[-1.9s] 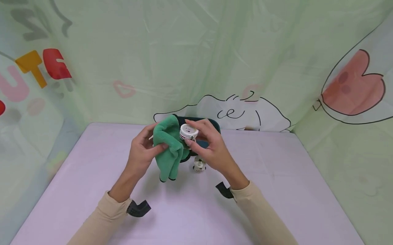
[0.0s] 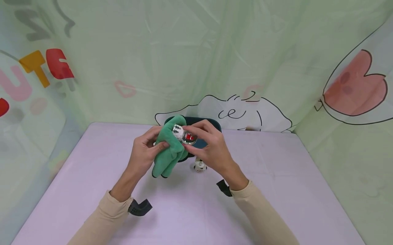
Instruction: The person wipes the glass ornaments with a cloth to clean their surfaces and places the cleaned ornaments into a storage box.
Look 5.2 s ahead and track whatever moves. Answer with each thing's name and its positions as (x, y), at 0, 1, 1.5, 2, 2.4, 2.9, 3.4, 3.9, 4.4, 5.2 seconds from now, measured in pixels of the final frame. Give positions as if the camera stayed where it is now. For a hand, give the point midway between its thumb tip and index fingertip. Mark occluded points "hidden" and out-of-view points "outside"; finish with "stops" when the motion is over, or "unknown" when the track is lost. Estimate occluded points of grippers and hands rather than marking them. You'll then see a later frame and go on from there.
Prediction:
green cleaning cloth: (170, 147) (170, 148) (168, 148) (169, 149) (170, 149) (170, 150) (169, 151) (168, 151) (166, 154) (150, 162)
snow globe with red figure: (185, 135) (188, 132) (186, 140) (188, 138) (188, 135) (190, 134) (189, 134) (185, 137) (189, 133) (186, 125)
left hand: (179, 137) (178, 135) (177, 134) (178, 135) (180, 136) (180, 138) (179, 137) (177, 135) (177, 138) (161, 147)
right hand: (193, 137) (198, 133) (197, 141) (197, 139) (197, 136) (199, 135) (199, 135) (196, 139) (199, 133) (194, 123)

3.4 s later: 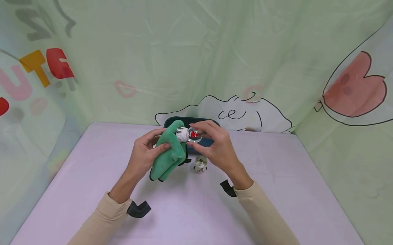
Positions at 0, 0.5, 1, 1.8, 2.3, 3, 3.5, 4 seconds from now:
green cleaning cloth: (169, 151) (168, 151) (166, 154) (150, 163) (144, 171) (135, 174) stops
snow globe with red figure: (189, 135) (185, 137) (190, 133) (187, 126) (183, 124) (183, 126) (180, 128) (180, 131)
left hand: (179, 138) (178, 136) (177, 138) (161, 147) (156, 155) (148, 158) stops
right hand: (199, 135) (196, 139) (199, 133) (195, 123) (190, 121) (190, 125) stops

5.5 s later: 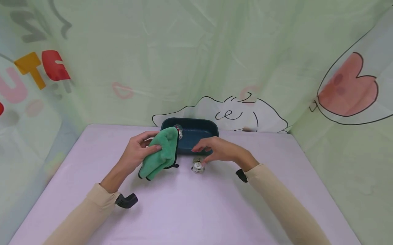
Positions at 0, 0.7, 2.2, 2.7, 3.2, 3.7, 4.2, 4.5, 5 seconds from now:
green cleaning cloth: (160, 153) (168, 148) (176, 137) (175, 142) stops
snow globe with white figure: (198, 165) (199, 164) (198, 137) (195, 136) (194, 134) (188, 129) stops
left hand: (171, 140) (180, 135) (188, 126) (189, 128) (186, 128) (186, 128) (185, 128) (185, 130) (184, 131)
right hand: (207, 159) (206, 166) (201, 134) (202, 136) (202, 136) (201, 132) stops

